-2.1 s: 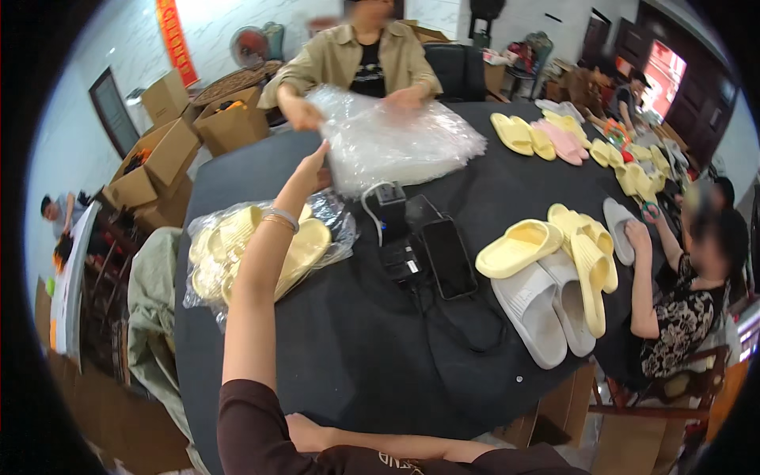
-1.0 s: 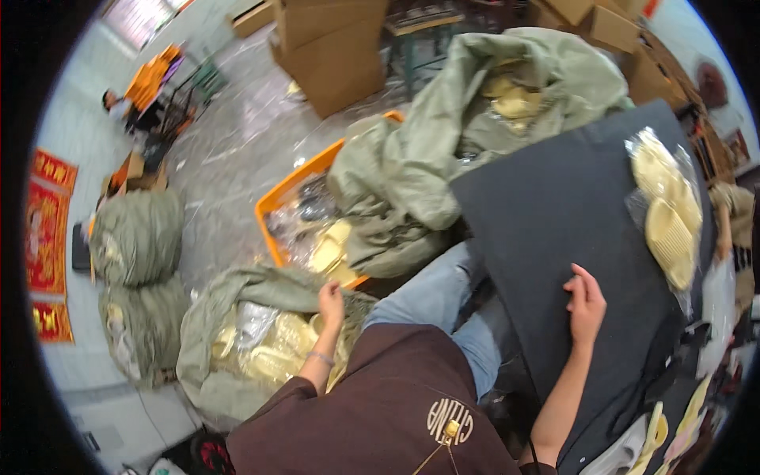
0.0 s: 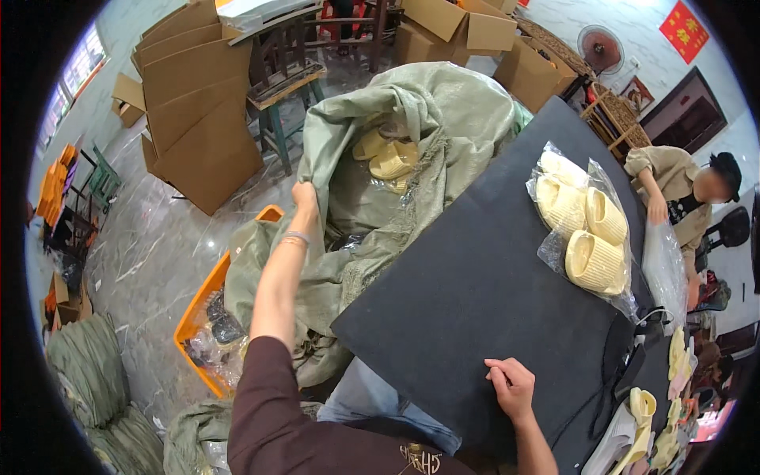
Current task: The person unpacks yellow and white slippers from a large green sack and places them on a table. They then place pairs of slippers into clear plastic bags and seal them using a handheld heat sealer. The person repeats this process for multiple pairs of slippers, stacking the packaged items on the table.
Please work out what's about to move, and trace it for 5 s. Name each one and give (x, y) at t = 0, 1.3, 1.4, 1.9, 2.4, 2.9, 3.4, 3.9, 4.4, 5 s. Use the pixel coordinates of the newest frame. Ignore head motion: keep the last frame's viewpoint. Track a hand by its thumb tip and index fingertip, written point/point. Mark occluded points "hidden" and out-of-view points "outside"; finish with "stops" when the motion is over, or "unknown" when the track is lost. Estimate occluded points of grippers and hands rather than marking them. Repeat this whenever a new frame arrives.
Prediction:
large green woven sack: (380, 190) (336, 234) (350, 221) (353, 196) (337, 211) (369, 195) (361, 200) (361, 197) (348, 215) (345, 204)
left hand: (306, 185)/(309, 178) (237, 211)/(203, 192) (365, 225)/(345, 181) (320, 78)/(333, 83) (289, 111)/(296, 117) (374, 151)/(386, 120) (354, 73)/(367, 82) (366, 119)/(369, 97) (377, 275)/(380, 253) (376, 184)/(372, 192)
right hand: (495, 368)/(489, 361) (489, 135)/(478, 140) (495, 126)/(482, 130) (401, 174)/(410, 133) (475, 146)/(467, 139) (470, 161)/(479, 146) (456, 153)/(455, 139) (495, 156)/(490, 151) (467, 164)/(473, 152) (460, 359)/(453, 347)

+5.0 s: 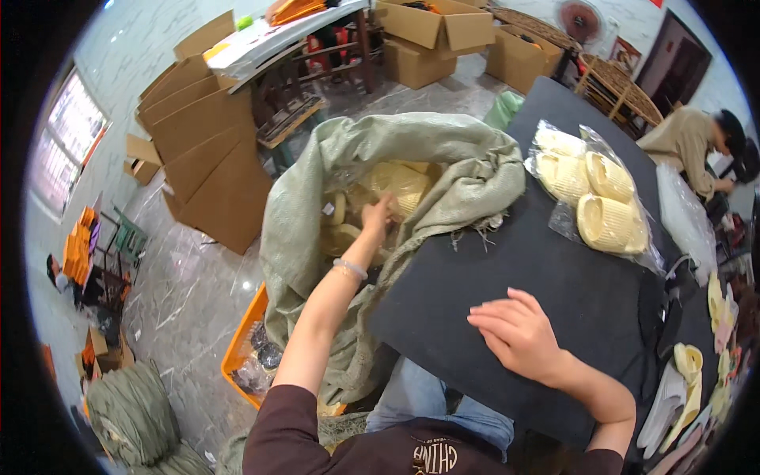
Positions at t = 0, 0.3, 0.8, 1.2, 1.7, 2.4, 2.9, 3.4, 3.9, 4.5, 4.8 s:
pair of yellow slippers: (400, 190) (404, 182) (315, 201) (575, 219) (572, 294) (572, 294) (572, 294) (570, 294) (570, 311) (558, 311) (563, 307)
clear plastic bag: (398, 194) (406, 186) (314, 220) (603, 269) (580, 303) (590, 300) (610, 317) (566, 291) (559, 310) stops
left hand: (389, 196)/(387, 204) (400, 176)/(387, 181) (231, 174)/(244, 165) (504, 152)/(492, 132) (495, 381)/(496, 365) (490, 329)/(480, 299) (466, 309)/(457, 287) (462, 305)/(460, 281) (444, 327)/(457, 322) (451, 324)/(464, 311) (513, 220)/(506, 210)
right hand: (486, 332)/(476, 321) (562, 381)/(561, 373) (582, 392)/(581, 382) (604, 375)/(584, 351) (637, 363)/(649, 345) (630, 314)/(621, 313) (645, 330)/(639, 320) (591, 330)/(594, 316) (588, 346)/(595, 324) (580, 344)/(590, 317) (568, 332)/(574, 288)

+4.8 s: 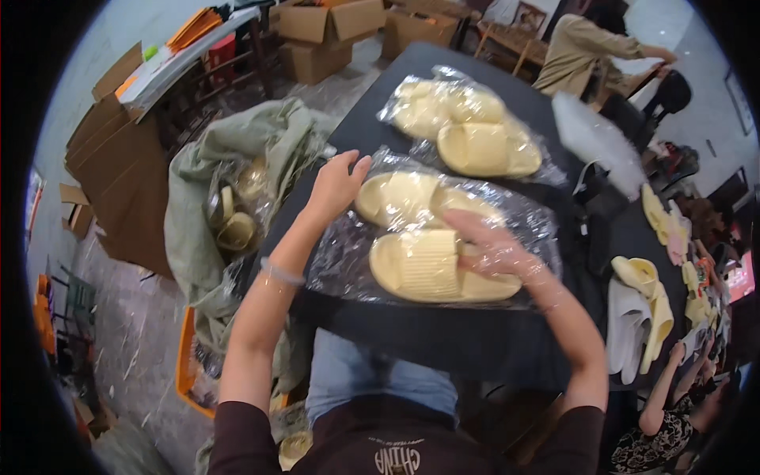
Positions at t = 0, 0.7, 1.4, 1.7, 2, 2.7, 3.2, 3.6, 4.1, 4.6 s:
pair of yellow slippers: (437, 235) (430, 240) (426, 238) (429, 239) (427, 239) (427, 240) (426, 237) (428, 238) (441, 233) (452, 250)
clear plastic bag: (433, 235) (425, 245) (418, 240) (423, 240) (419, 240) (421, 243) (421, 240) (423, 240) (422, 236) (430, 252)
left hand: (361, 163)/(357, 158) (367, 151)/(369, 153) (364, 144)/(360, 155) (364, 146)/(350, 157) (351, 150)/(342, 158) (349, 151)/(349, 156) (346, 146)/(349, 155) (347, 147)/(355, 156) (344, 154)/(337, 147) (360, 219)/(353, 192)
right hand: (457, 263)/(448, 215) (424, 239)/(416, 223) (425, 240)/(416, 218) (429, 235)/(421, 221) (427, 239)/(416, 213) (430, 245)/(417, 210) (425, 243)/(419, 211) (426, 241)/(418, 208) (438, 237)/(437, 219) (456, 249)/(455, 232)

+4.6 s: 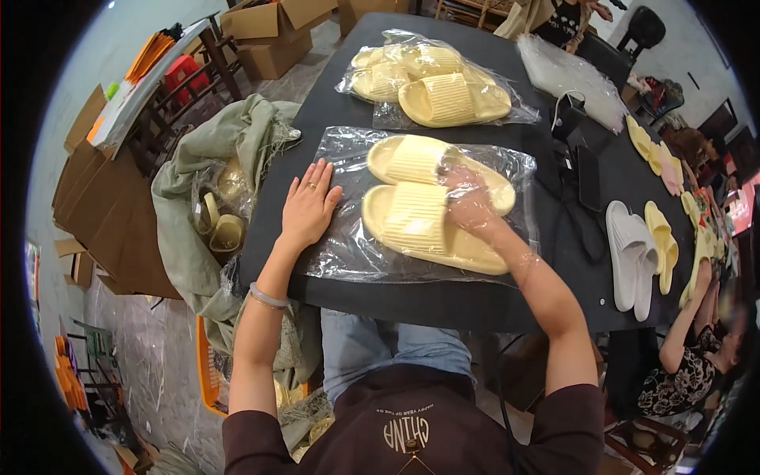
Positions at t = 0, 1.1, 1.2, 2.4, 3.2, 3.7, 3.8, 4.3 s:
pair of yellow slippers: (437, 204) (320, 211) (329, 222) (488, 216) (607, 226) (620, 232) (628, 238) (707, 268)
clear plastic bag: (416, 210) (435, 211) (434, 213) (401, 211) (427, 97) (438, 230) stops
left hand: (339, 190)/(328, 165) (316, 247)/(311, 229) (317, 249)/(311, 230) (330, 154)/(313, 154) (359, 177)/(382, 182) (332, 258)/(339, 260) (329, 259)/(343, 263) (349, 167)/(338, 173)
right hand: (442, 203)/(437, 186) (328, 188)/(329, 177) (326, 198)/(328, 187) (491, 198)/(504, 186) (608, 218)/(609, 205) (616, 235)/(621, 222) (628, 238)/(635, 224) (679, 243)/(693, 225)

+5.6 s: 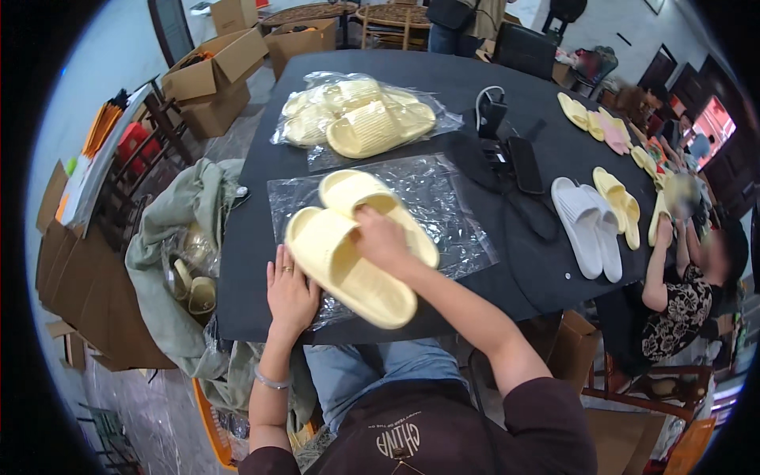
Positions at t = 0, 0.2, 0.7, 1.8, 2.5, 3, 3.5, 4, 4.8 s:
pair of yellow slippers: (362, 247) (400, 228) (546, 199) (576, 218) (584, 222) (588, 196) stops
black smartphone: (525, 165) (525, 165) (525, 165) (525, 165) (525, 165) (521, 161) (556, 128) (564, 163) (520, 140)
black lanyard cord: (534, 218) (534, 218) (534, 218) (534, 218) (535, 203) (535, 198) (524, 170) (544, 204) (513, 152)
right hand: (356, 233)/(358, 218) (401, 209)/(408, 200) (554, 181)/(554, 170) (582, 209)/(585, 203) (592, 213)/(595, 211) (507, 176)/(538, 152) (549, 126)/(567, 126) (563, 161)/(575, 161) (514, 148)/(542, 140)

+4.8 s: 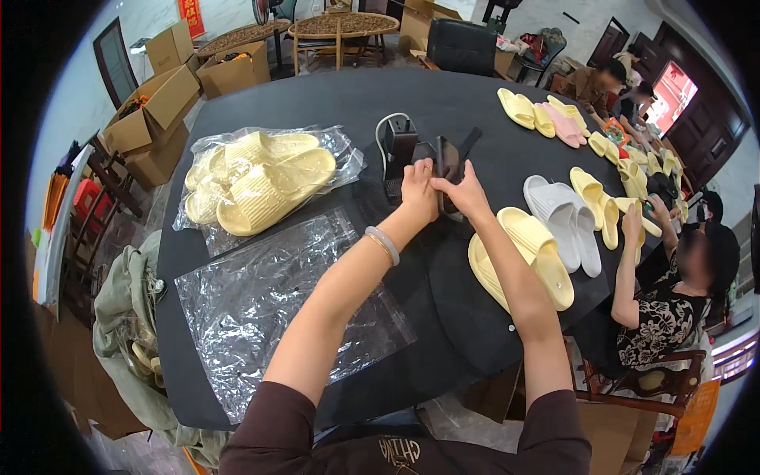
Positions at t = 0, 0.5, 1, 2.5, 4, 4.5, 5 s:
pair of yellow slippers: (522, 261) (522, 261) (522, 261) (528, 239) (533, 233) stops
black smartphone: (442, 170) (434, 161) (426, 170) (432, 176) stops
black lanyard cord: (427, 196) (426, 205) (417, 268) (417, 268) (433, 241) (436, 245) (446, 171)
left hand: (436, 206)/(427, 173) (422, 209)/(413, 201) (376, 299)/(376, 271) (272, 382)/(252, 359) (272, 383)/(251, 360) (310, 358)/(300, 323) (358, 186)/(358, 195)
right hand: (434, 184)/(473, 162) (420, 181)/(458, 148) (432, 168)/(455, 156) (513, 226)/(548, 204) (474, 206)/(473, 195) (475, 194)/(481, 189) (441, 139)/(445, 141)

